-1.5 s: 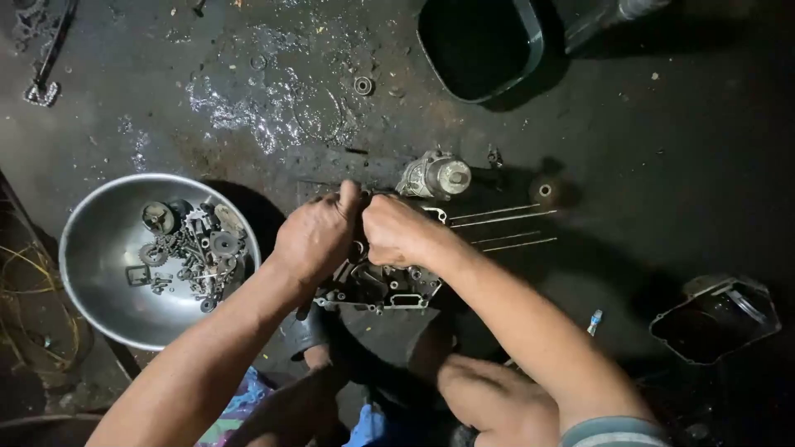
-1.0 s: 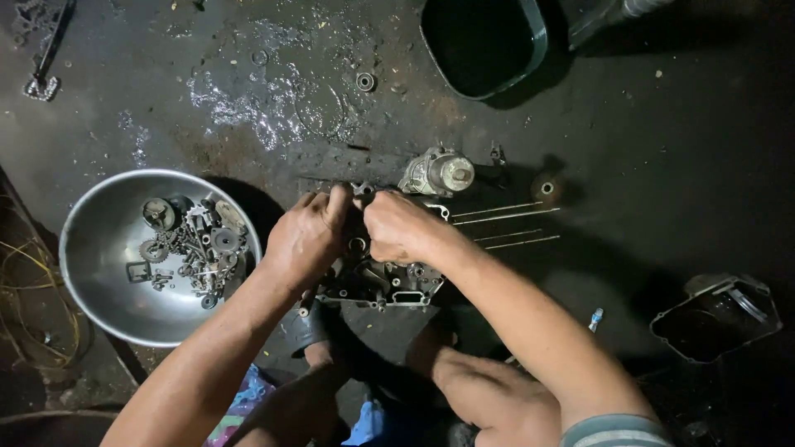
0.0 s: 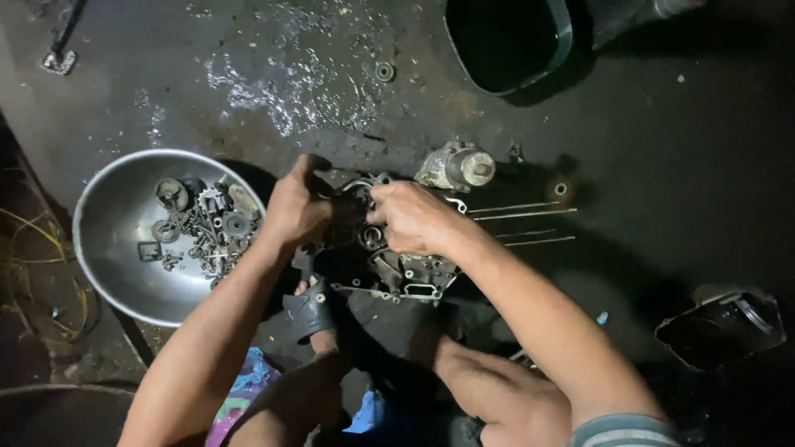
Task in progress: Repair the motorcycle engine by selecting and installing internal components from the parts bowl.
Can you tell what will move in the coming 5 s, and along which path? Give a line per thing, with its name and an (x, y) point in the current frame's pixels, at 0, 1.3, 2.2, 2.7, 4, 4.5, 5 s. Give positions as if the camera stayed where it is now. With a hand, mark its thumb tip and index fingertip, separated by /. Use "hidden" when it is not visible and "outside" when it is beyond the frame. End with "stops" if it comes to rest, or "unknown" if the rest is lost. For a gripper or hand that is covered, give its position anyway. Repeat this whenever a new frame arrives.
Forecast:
left hand: (336, 214)/(334, 170) (345, 231)/(342, 220) (348, 243)/(344, 233) (356, 242)/(344, 233) (346, 237)/(347, 225) stops
right hand: (392, 233)/(396, 229) (377, 225)/(366, 193) (368, 208)/(375, 188) (379, 190)/(379, 179) (377, 206)/(374, 207) (370, 209)/(369, 211) (365, 207)/(371, 207)

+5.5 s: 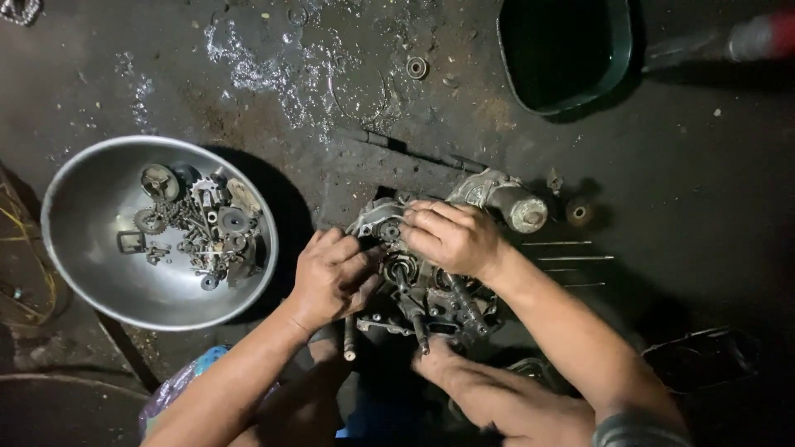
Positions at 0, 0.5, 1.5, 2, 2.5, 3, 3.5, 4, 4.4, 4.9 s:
left hand: (379, 270)/(369, 267) (378, 271)/(376, 262) (384, 273)/(370, 260) (393, 271)/(383, 260) (233, 420)/(251, 411) outside (173, 312)/(173, 310) (181, 296)/(191, 275) (171, 302)/(186, 259) (165, 291)/(156, 276)
right hand: (401, 230)/(407, 234) (404, 236)/(413, 238) (433, 210)/(433, 204) (432, 292)/(442, 274) (448, 349)/(441, 341) (461, 349)/(453, 354) (420, 356)/(427, 362) (404, 358)/(415, 367) (411, 357)/(418, 364) (420, 353)/(426, 359)

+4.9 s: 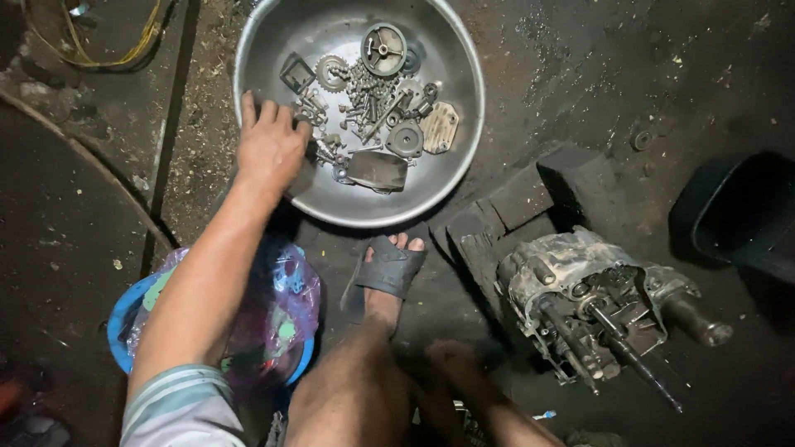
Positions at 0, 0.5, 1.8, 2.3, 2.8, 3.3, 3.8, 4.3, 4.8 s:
small star-shaped metal cam plate: hidden hidden hidden hidden hidden hidden (397, 177) (461, 168) (617, 434)
dark flat metal baffle plate: (376, 170) (386, 170) (416, 182) stops
left hand: (294, 151)/(295, 130) (377, 193)/(390, 177) (364, 169)/(380, 165) (367, 158)/(370, 157) (397, 157)/(391, 144) (389, 155)/(390, 146) (386, 180)/(390, 169) (459, 181)/(459, 165) (605, 437)/(638, 409)
right hand: (431, 351)/(434, 358) (432, 352)/(438, 364) (428, 358)/(430, 364) (433, 353)/(441, 364) (433, 353)/(441, 364) (432, 357)/(433, 360) (444, 409)/(444, 407) (473, 355)/(464, 348) (616, 445)/(592, 418)

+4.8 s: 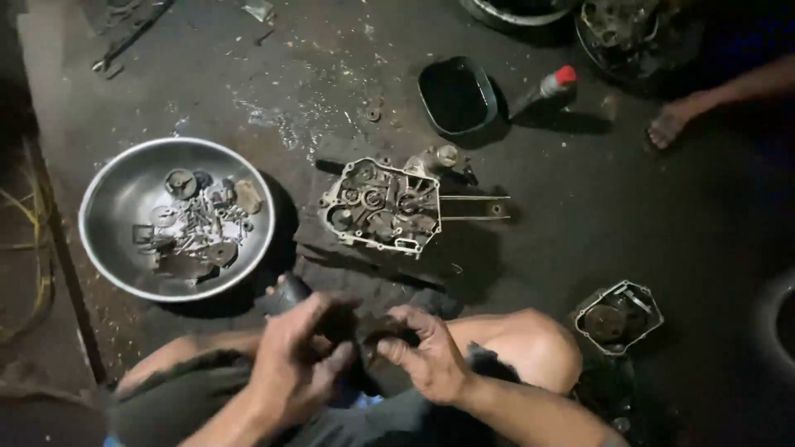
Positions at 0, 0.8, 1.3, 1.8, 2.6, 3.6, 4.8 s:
small star-shaped metal cam plate: (370, 333) (571, 333) (552, 332) (534, 331) (527, 266) (467, 217) (380, 210)
left hand: (347, 344)/(354, 308) (349, 254)/(353, 228) (346, 255)/(356, 242) stops
right hand: (376, 341)/(372, 333) (565, 342)/(549, 330) unknown

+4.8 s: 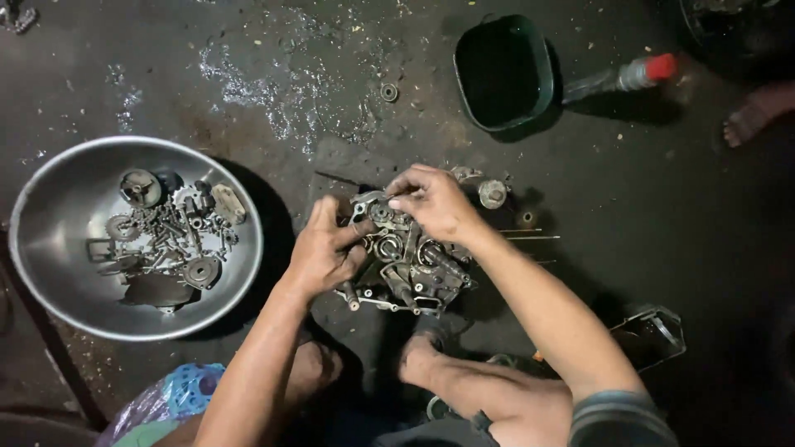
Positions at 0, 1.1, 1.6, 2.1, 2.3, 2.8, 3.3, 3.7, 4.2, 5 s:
small star-shaped metal cam plate: (395, 201) (384, 211) (383, 213) (381, 213) (382, 213) (380, 213) (380, 214) (379, 215) (380, 215) (408, 196)
left hand: (356, 249)/(369, 232) (355, 247)/(371, 229) (355, 248)/(371, 230) (353, 248)/(371, 228) (352, 248)/(370, 228) (354, 246)/(367, 233) (366, 239)/(366, 226) (366, 237)/(365, 232) (371, 237)/(356, 232) (375, 216)/(357, 199)
right hand: (394, 204)/(393, 192) (388, 211)/(389, 198) (398, 204)/(395, 199) (388, 217)/(389, 210) (389, 213)/(393, 212) (391, 214)/(394, 210) (392, 211)/(385, 207) (400, 215)/(387, 204) (393, 221)/(387, 208) (394, 212)/(394, 190)

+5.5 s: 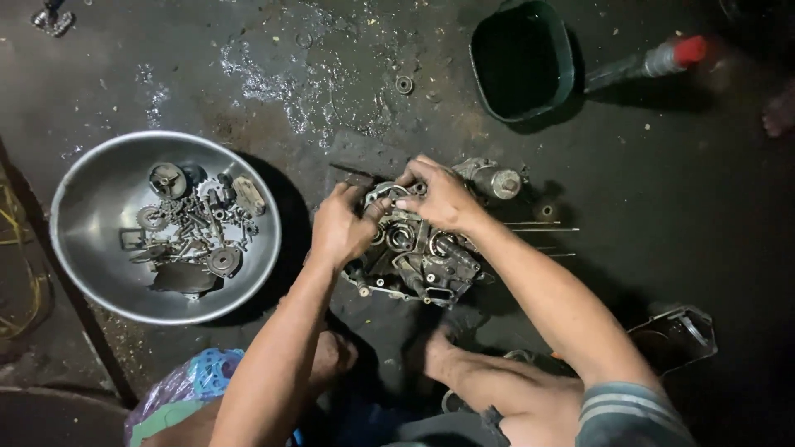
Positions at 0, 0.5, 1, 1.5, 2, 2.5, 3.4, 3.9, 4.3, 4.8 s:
dark flat metal baffle plate: (184, 278) (161, 284) (144, 288) (165, 283) (160, 284) (198, 277) stops
round grey disc wheel: (224, 260) (224, 260) (224, 260) (218, 276) (220, 267) (222, 258) (207, 257) stops
left hand: (388, 202)/(371, 195) (299, 232)/(290, 218) (205, 301)/(191, 293) (203, 296)/(212, 285) (206, 303)/(208, 288) (260, 265)/(251, 267) (169, 281)/(164, 277) (194, 290)/(193, 287) (235, 282)/(198, 272) (248, 284)/(213, 277)
right hand: (401, 211)/(404, 187) (401, 202)/(412, 180) (406, 201)/(417, 182) (442, 201)/(446, 182) stops

